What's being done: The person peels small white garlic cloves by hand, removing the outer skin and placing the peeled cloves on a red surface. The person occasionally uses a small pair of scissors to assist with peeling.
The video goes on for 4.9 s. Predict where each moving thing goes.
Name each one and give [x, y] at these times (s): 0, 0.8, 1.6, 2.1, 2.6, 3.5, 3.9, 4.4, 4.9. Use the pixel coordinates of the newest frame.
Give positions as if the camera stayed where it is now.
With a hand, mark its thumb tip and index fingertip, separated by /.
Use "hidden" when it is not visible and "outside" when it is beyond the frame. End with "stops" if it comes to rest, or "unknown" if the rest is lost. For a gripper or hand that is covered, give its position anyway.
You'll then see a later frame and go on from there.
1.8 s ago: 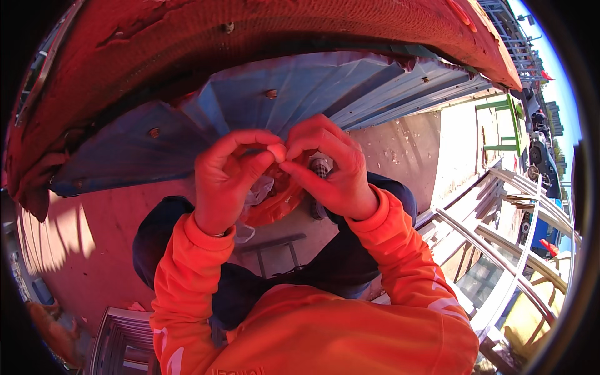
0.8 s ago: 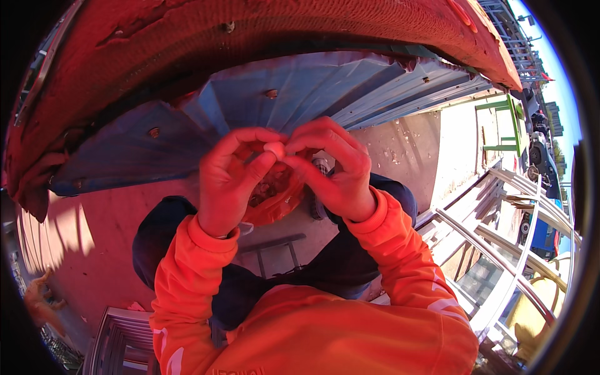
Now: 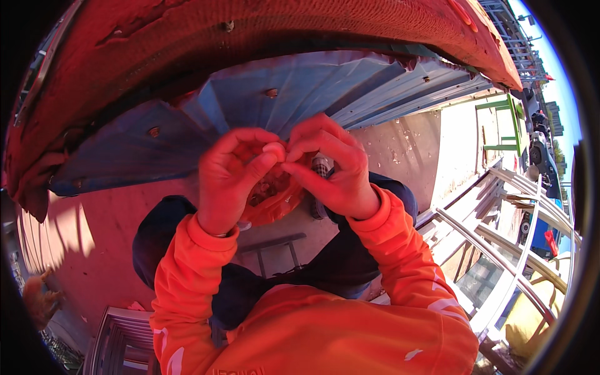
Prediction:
left hand: [270, 155]/[271, 137] [267, 156]/[261, 136] [269, 161]/[264, 142] [269, 159]/[264, 140] [270, 158]/[264, 141] [267, 159]/[259, 136] [264, 156]/[259, 138] [264, 156]/[261, 137] [262, 155]/[254, 131]
right hand: [289, 165]/[289, 152] [288, 163]/[292, 154] [300, 143]/[306, 139] [286, 159]/[295, 153] [286, 153]/[290, 148] [284, 166]/[285, 152] stops

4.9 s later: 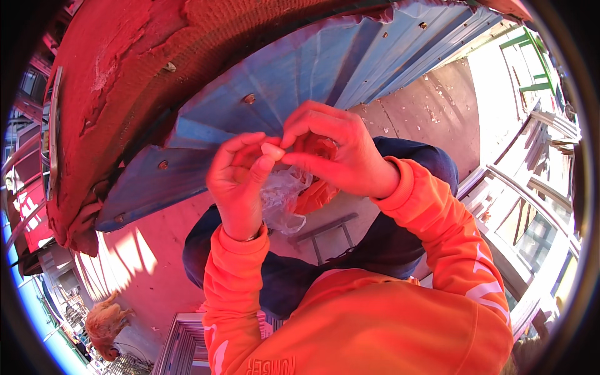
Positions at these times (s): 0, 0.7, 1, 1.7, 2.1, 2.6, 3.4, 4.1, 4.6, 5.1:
white garlic clove: [273, 151] [272, 150] [273, 149] [273, 149] [276, 149] [275, 149] [268, 158] [267, 158] [265, 158] [261, 154]
left hand: [270, 156]/[258, 135] [268, 152]/[260, 138] [278, 155]/[263, 141] [272, 154]/[260, 140] [271, 155]/[264, 139] [265, 151]/[266, 136] [261, 159]/[260, 144] [262, 161]/[257, 147] [264, 163]/[256, 151] [260, 161]/[249, 147]
right hand: [291, 160]/[289, 146] [291, 161]/[292, 150] [291, 155]/[293, 148] [296, 155]/[291, 146] [291, 158]/[287, 148] [293, 160]/[291, 149] [281, 166]/[278, 156] [282, 168]/[287, 159] [282, 161]/[282, 156] [288, 148]/[291, 144]

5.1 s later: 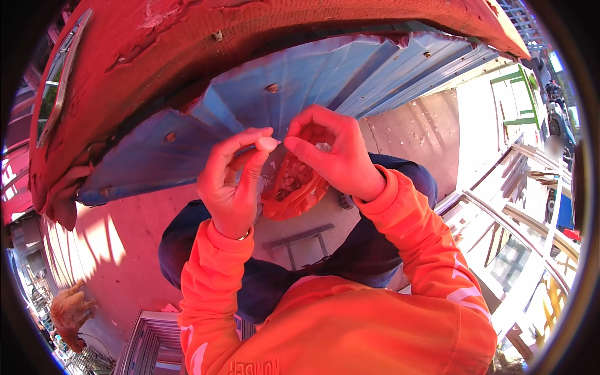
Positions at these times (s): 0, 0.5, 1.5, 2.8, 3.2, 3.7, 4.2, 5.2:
white garlic clove: [266, 143] [273, 143] [270, 143] [267, 143] [272, 146] [271, 146] [274, 150] [256, 153]
left hand: [264, 151]/[257, 135] [273, 150]/[266, 133] [269, 149]/[261, 135] [266, 150]/[256, 126] [271, 154]/[264, 128] [269, 153]/[263, 124] [273, 157]/[264, 125] [261, 159]/[259, 143]
right hand: [291, 143]/[294, 140] [292, 141]/[293, 137] [300, 133]/[304, 128] [283, 154]/[282, 139] [281, 151]/[286, 141] [298, 140]/[298, 132] [299, 131]/[299, 121] [298, 133]/[298, 127]

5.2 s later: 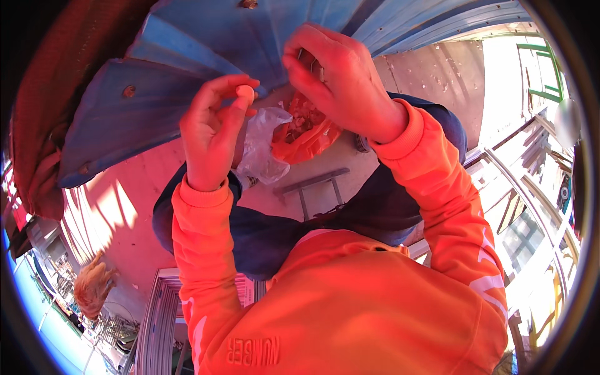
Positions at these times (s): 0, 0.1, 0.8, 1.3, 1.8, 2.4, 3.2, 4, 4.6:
white garlic clove: [245, 93] [269, 132] hidden hidden hidden hidden hidden hidden hidden
left hand: [252, 99]/[248, 81] [270, 135]/[275, 128] [239, 146]/[232, 140] [285, 124]/[287, 119] [320, 108]/[315, 101] [312, 106]/[311, 96] [272, 76]/[279, 56] [284, 76]/[282, 66] [278, 74]/[280, 62]
right hand: [296, 64]/[294, 57] [295, 57]/[290, 50] [288, 61]/[285, 55] [281, 60]/[295, 56] unknown

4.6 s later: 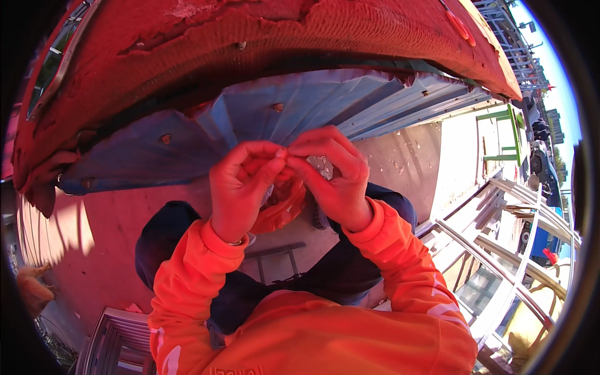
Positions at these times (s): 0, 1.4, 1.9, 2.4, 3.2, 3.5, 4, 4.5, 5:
small garlic clove: [282, 155] [282, 156] [280, 154] [271, 150] [282, 164] [282, 172] [280, 174] [280, 173] [277, 161]
left hand: [279, 160]/[281, 151] [279, 162]/[279, 152] [277, 159]/[279, 150] [268, 153]/[273, 145] [277, 164]/[281, 162] [274, 167]/[281, 172] [274, 168]/[280, 172] [274, 168]/[281, 172] [274, 164]/[277, 155]
right hand: [292, 162]/[296, 152] [290, 166]/[293, 158] [292, 162]/[291, 154] [298, 155]/[299, 152] [296, 169]/[294, 158] [296, 176]/[295, 167] [294, 178]/[292, 168] [292, 179]/[294, 170] [298, 161]/[302, 154]

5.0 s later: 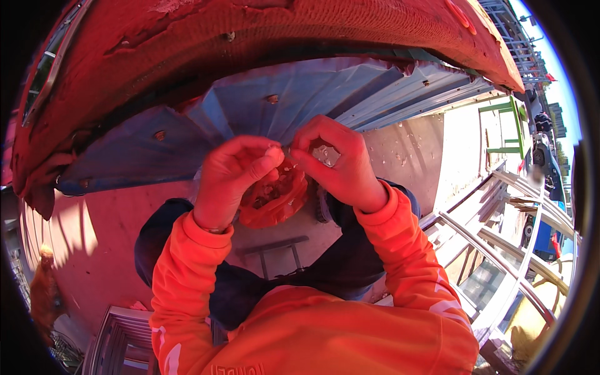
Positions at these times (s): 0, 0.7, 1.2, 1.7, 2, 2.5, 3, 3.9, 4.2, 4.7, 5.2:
small garlic clove: [275, 154] [282, 159] [279, 154] [277, 158] [277, 157] [277, 158] [275, 154] [281, 164] [286, 172] [280, 162] [279, 160]
left hand: [271, 157]/[274, 147] [280, 168]/[283, 154] [278, 160]/[280, 147] [275, 160]/[279, 151] [274, 158]/[278, 149] [274, 159]/[278, 153] [272, 158]/[271, 147] [274, 163]/[278, 157] [280, 172]/[283, 166] [268, 161]/[272, 150] [270, 158]/[277, 151]
right hand: [296, 154]/[300, 146] [293, 166]/[291, 159] [293, 158]/[293, 153] [292, 165]/[290, 155] [289, 167]/[287, 152] [289, 169]/[292, 159] [291, 158]/[287, 149] [298, 162]/[295, 155] [298, 169]/[302, 161] [306, 145]/[312, 140] [290, 164]/[287, 151]

